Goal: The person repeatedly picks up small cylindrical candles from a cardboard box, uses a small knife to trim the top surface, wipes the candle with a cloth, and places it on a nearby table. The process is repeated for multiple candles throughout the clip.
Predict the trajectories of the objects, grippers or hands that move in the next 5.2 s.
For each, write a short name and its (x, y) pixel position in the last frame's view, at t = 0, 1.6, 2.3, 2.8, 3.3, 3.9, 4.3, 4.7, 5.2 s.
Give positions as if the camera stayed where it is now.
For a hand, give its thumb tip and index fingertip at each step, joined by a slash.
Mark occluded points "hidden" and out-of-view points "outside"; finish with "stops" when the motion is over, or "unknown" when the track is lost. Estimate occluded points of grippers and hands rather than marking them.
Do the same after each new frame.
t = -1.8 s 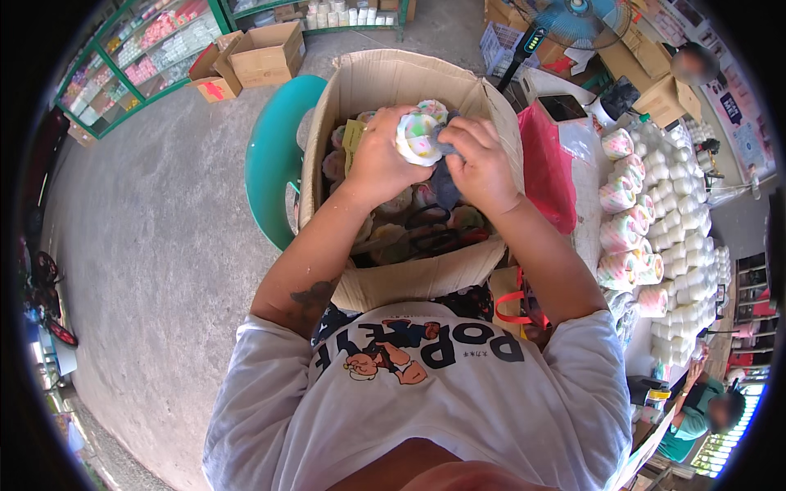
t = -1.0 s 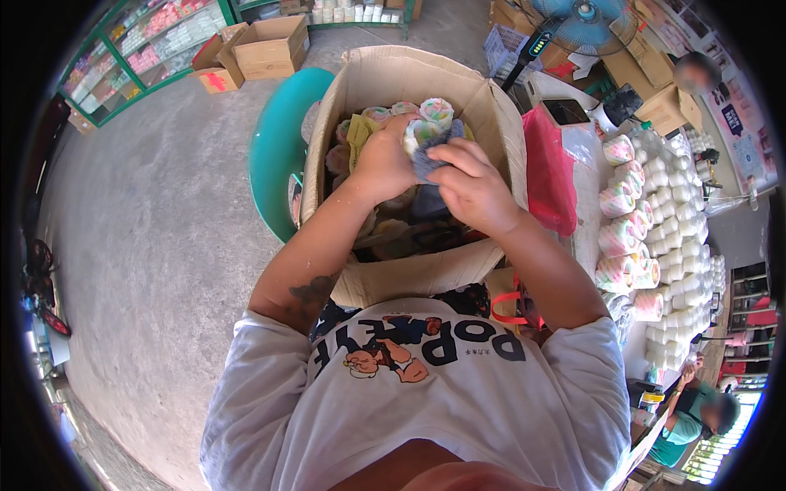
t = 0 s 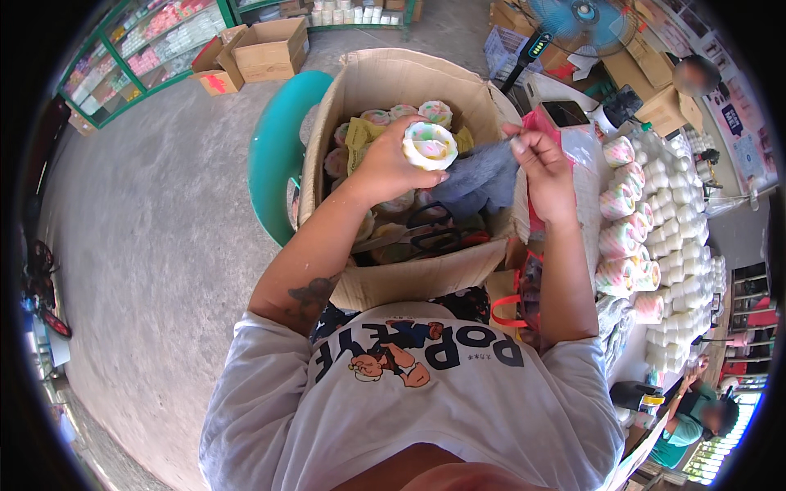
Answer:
blue-gray cloth: (476, 179) (419, 198) (492, 177) (451, 184) (486, 188) (463, 164) (455, 173) (452, 179) (467, 178)
left hand: (443, 178)/(424, 122) (439, 177)/(420, 119) (445, 177)/(431, 106) (436, 174)/(430, 111) (446, 182)/(432, 111) (438, 179)/(431, 114) (438, 176)/(426, 115) (435, 175)/(423, 114) (441, 172)/(416, 109)
right hand: (514, 143)/(513, 140) (436, 171)/(431, 164) (530, 128)/(522, 123) (479, 178)/(464, 158) (488, 159)/(489, 146) (461, 139)/(466, 132) (456, 143)/(462, 135) (453, 143)/(459, 138) (469, 139)/(465, 131)

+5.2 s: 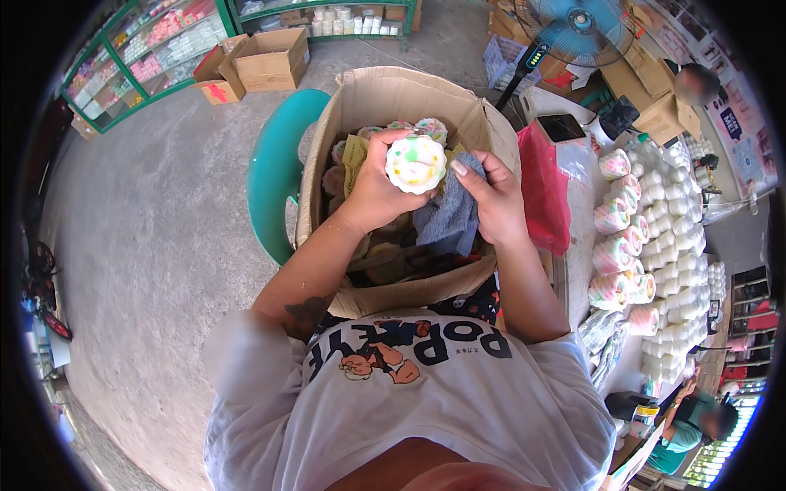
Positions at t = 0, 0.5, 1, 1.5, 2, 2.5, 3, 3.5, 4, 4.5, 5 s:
white ribbed candle with colored speckles: (415, 163) (413, 165) (376, 130) (399, 151) (391, 152) (399, 169) (408, 159) stops
blue-gray cloth: (450, 211) (436, 197) (446, 175) (451, 193) stops
red utility knife: hidden hidden (447, 268) (436, 273) (482, 254) (506, 198) (492, 210) (462, 186) (446, 186) stops
left hand: (432, 194)/(408, 133) (429, 189)/(406, 134) (380, 125)/(363, 107) (380, 138)/(388, 114) (355, 125)/(395, 122) (403, 167)/(402, 125) (431, 195)/(410, 123) (430, 193)/(410, 125) (428, 188)/(404, 121) (431, 187)/(401, 120) (430, 187)/(407, 122)
right hand: (460, 163)/(456, 153) (448, 138)/(458, 130) (463, 162)/(466, 147) (451, 271)/(451, 249) (506, 247)/(496, 234) (495, 228)/(487, 196) (490, 223)/(486, 191) (488, 214)/(458, 176) (477, 216)/(452, 183) (471, 223)/(444, 190) (477, 218)/(450, 185)

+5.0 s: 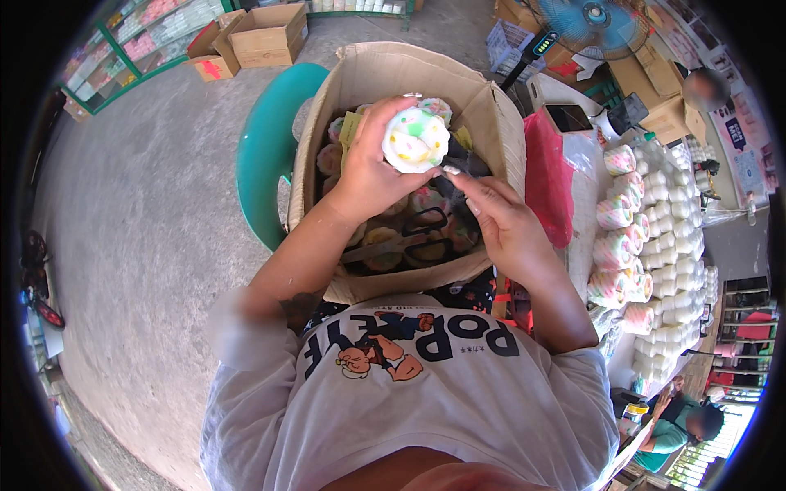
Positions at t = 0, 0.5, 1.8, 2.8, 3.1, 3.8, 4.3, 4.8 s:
red utility knife: (448, 174) (450, 167) (480, 160) (462, 168) (460, 172) (457, 169) (438, 176) (471, 200)
left hand: (434, 170)/(414, 100) (433, 162)/(403, 91) (437, 171)/(413, 99) (426, 165)/(411, 99) (426, 161)/(420, 104) (423, 165)/(430, 114) (422, 155)/(412, 113) (436, 160)/(387, 106)
right hand: (483, 207)/(457, 170) (466, 205)/(455, 170) (500, 184)/(486, 159) (493, 190)/(473, 164) (496, 190)/(472, 168) (491, 195)/(467, 167) (468, 203)/(450, 174) (470, 171)/(461, 145)

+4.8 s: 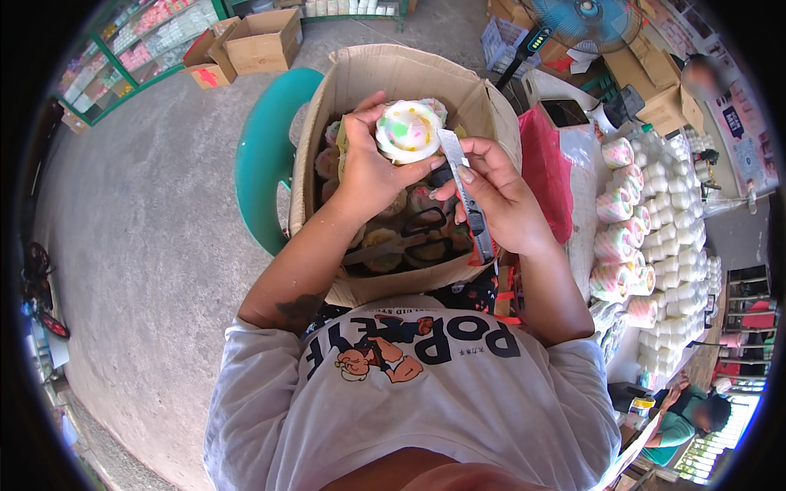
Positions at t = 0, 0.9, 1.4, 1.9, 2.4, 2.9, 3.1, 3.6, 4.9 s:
white ribbed candle with colored speckles: (408, 131) (419, 141) (425, 146) (433, 161) (429, 169) (431, 168) (435, 164) (435, 162) (434, 157)
red utility knife: (468, 199) (441, 175) (461, 154) (469, 184) (491, 180) (473, 154) (471, 157) (449, 167) (465, 173)
left hand: (433, 160)/(382, 108) (423, 160)/(401, 114) (426, 173)/(416, 116) (426, 185)/(444, 131) (431, 200)/(444, 138) (433, 199)/(443, 139) (435, 193)/(444, 137) (438, 191)/(435, 132) (435, 192)/(435, 127)
right hand: (466, 169)/(457, 144) (478, 197)/(451, 171) (483, 177)/(467, 154) (492, 191)/(460, 172) (486, 198)/(463, 180) (499, 175)/(480, 157) (490, 175)/(475, 156) (473, 181)/(455, 164) (485, 183)/(467, 169)

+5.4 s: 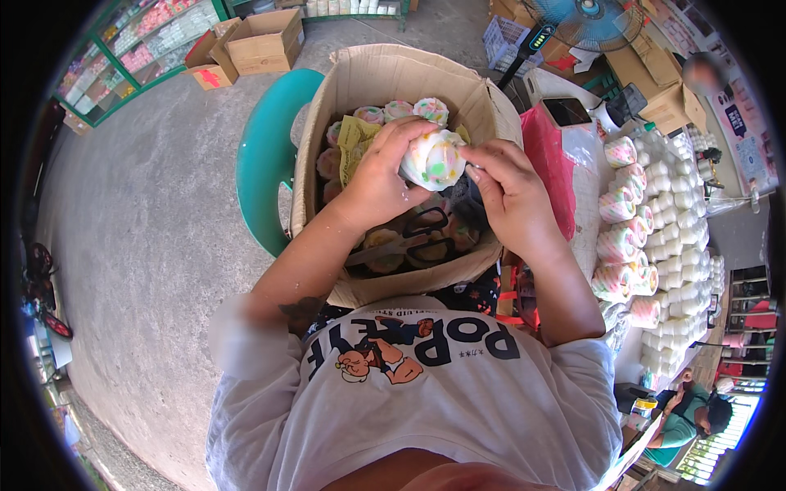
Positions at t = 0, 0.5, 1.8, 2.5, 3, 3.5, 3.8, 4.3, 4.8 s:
white ribbed candle with colored speckles: (434, 160) (432, 155) (419, 144) (410, 155) (406, 144) (401, 139) (400, 138) (400, 139) (408, 139)
red utility knife: (463, 155) (449, 158) (444, 180) (459, 155) (445, 165) (434, 174) (432, 182) (434, 170) (449, 164)
left hand: (434, 182)/(436, 124) (432, 183)/(433, 123) (437, 175)/(413, 112) (393, 118)/(424, 125) (389, 112)/(412, 113) (418, 130)/(400, 109) (420, 131)/(395, 109) (412, 124)/(391, 111) (402, 117)/(412, 105)
right hand: (481, 171)/(466, 150) (474, 179)/(454, 161) (469, 202)/(450, 179) (478, 176)/(467, 155) (462, 184)/(449, 164) (460, 199)/(443, 176) (457, 206)/(437, 184) (455, 200)/(436, 181) (464, 182)/(452, 163)

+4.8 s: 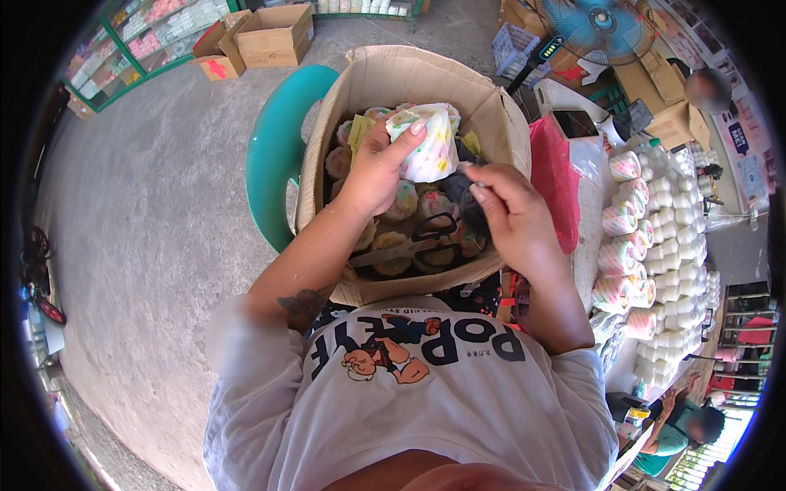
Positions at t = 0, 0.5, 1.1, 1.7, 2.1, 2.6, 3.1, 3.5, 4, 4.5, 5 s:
white ribbed candle with colored speckles: (425, 144) (428, 154) (434, 177) (436, 179) (436, 181) (436, 176) (425, 142) (431, 146) (432, 151) (423, 138) (421, 138)
red utility knife: (465, 172) (465, 168) (477, 159) (478, 180) (487, 205) (465, 189) (500, 206) (506, 151) (474, 154) (460, 162) (451, 168)
left hand: (423, 122)/(430, 110) (410, 117)/(432, 119) (425, 132)/(448, 148) (430, 134)/(451, 149) (438, 138)/(450, 151) (432, 132)/(449, 150) (390, 105)/(430, 115) (412, 118)/(441, 119) (422, 127)/(439, 122) (423, 129)/(409, 106) (421, 129)/(411, 97)
right hand: (478, 190)/(469, 171) (485, 187)/(473, 169) (489, 163)/(482, 152) (483, 185)/(483, 177) (477, 199)/(484, 199) (468, 190)/(472, 184) (495, 169)/(480, 164) (506, 164)/(505, 144) (497, 181)/(478, 153) (480, 197)/(463, 167) (477, 205)/(458, 176)

